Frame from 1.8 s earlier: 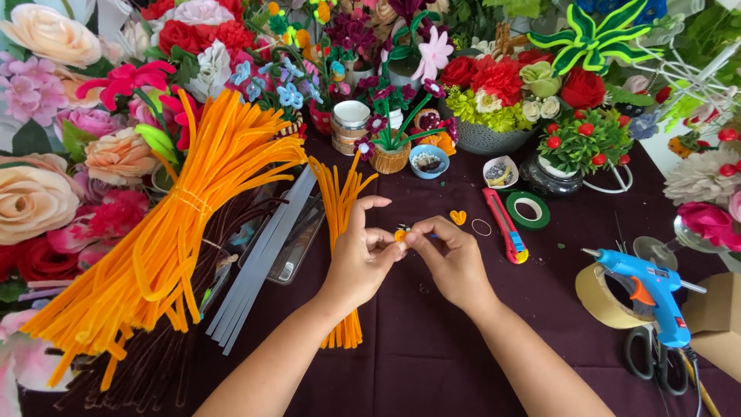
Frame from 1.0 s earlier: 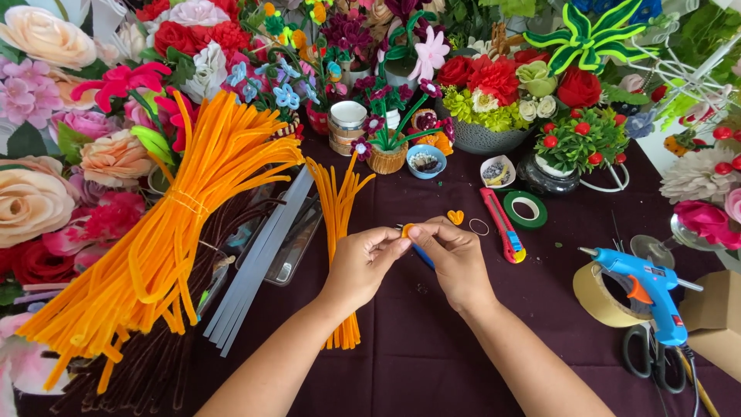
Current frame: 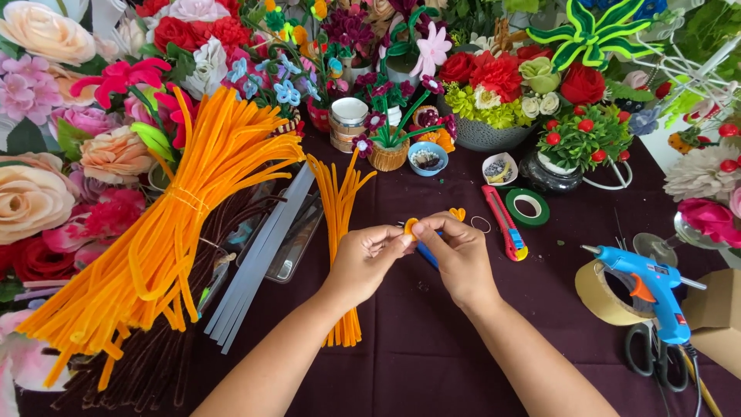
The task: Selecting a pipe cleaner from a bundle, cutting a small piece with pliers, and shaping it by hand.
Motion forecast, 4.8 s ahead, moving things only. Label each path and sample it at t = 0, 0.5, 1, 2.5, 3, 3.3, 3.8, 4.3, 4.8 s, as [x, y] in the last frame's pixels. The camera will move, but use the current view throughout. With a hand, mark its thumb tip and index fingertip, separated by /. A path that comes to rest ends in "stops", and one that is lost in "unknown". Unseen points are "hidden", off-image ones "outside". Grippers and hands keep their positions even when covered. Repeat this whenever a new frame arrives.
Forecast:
small orange pipe cleaner piece: [412, 228] [409, 232] [410, 235] [405, 232] [406, 241] [404, 241] [402, 238] [404, 241] [400, 227]
left hand: [410, 239]/[418, 240] [406, 240]/[413, 245] [406, 241]/[414, 244] [403, 237]/[411, 235] [399, 241]/[410, 241] [398, 242]/[409, 241] [396, 243]/[405, 244] [396, 247]/[405, 243] [397, 235]/[403, 232]
right hand: [412, 227]/[410, 233] [407, 234]/[408, 234] [411, 233]/[406, 231] [409, 237]/[407, 230] [409, 237]/[407, 234] [408, 234]/[406, 236] [406, 245]/[401, 233] [410, 245]/[402, 235] [421, 229]/[411, 215]

